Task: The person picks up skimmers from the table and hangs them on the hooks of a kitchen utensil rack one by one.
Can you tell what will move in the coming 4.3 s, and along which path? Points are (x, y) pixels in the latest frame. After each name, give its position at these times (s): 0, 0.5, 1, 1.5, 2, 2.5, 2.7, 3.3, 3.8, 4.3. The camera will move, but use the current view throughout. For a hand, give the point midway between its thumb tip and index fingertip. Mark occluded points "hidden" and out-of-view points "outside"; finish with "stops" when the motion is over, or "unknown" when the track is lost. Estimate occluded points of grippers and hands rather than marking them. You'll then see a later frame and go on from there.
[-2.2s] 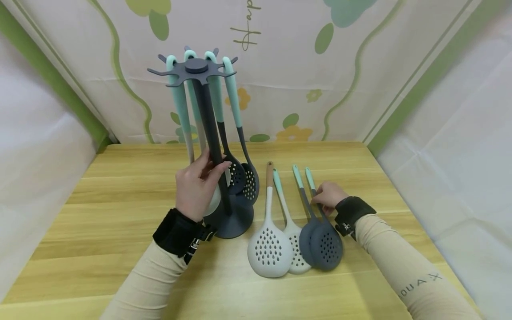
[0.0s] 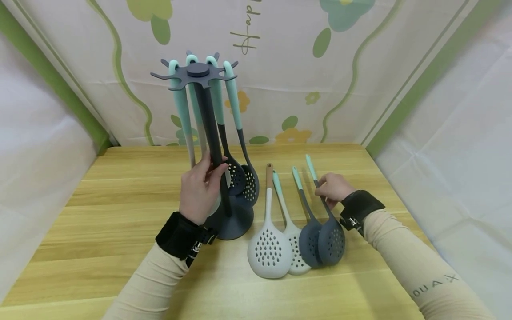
dark gray skimmer with mint handle: (328, 210) (330, 208) (330, 205) (331, 199) (332, 193) (332, 190) (333, 189) (333, 188) (331, 186) (329, 184)
right hand: (318, 190) (320, 186) (321, 182) (321, 173) (322, 167) (323, 163) (323, 163) (323, 160) (322, 156) (318, 155)

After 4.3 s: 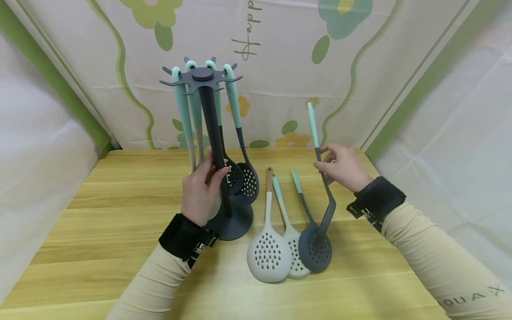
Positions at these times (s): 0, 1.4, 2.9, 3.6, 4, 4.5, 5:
dark gray skimmer with mint handle: (327, 187) (318, 179) (302, 172) (293, 168) (289, 166) (281, 167) (274, 167)
right hand: (317, 158) (311, 156) (297, 153) (289, 151) (283, 150) (273, 151) (266, 152)

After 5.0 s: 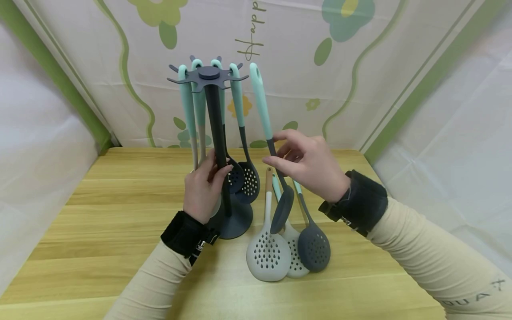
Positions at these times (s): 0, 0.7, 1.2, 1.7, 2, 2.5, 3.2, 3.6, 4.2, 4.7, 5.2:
dark gray skimmer with mint handle: (277, 166) (271, 167) (264, 168) (253, 166) (251, 163) stops
right hand: (269, 152) (262, 154) (254, 156) (247, 155) (247, 154) (244, 154) (243, 157) (243, 159) (256, 162) (275, 160) (288, 161)

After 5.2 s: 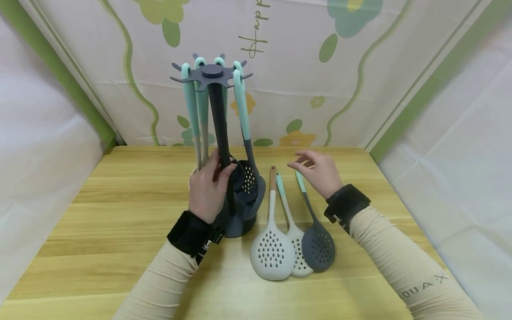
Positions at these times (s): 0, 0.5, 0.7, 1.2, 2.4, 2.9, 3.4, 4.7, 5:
right hand: (292, 160) (299, 165) (302, 167) (304, 173) (307, 181) (307, 187) (308, 193) (306, 205) (306, 205)

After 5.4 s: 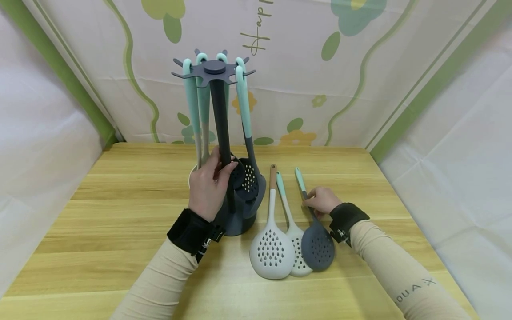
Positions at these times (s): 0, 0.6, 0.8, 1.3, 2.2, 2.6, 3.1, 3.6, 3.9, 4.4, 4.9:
dark gray skimmer with mint handle: (313, 212) (315, 210) (317, 207) (321, 202) (319, 199) (319, 196) (321, 193) (319, 187) (318, 184) (314, 182) (308, 181)
right hand: (306, 203) (308, 196) (310, 192) (313, 185) (312, 180) (312, 178) (313, 173) (312, 165) (312, 163) (308, 161) (302, 161)

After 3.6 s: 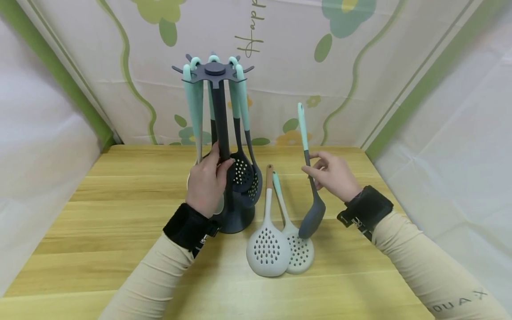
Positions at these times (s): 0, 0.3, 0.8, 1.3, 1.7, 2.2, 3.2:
dark gray skimmer with mint handle: (313, 184) (312, 181) (308, 180) (302, 178) (297, 177) (291, 176) hidden
right hand: (306, 163) (306, 161) (302, 159) (296, 159) (291, 159) (285, 158) unknown

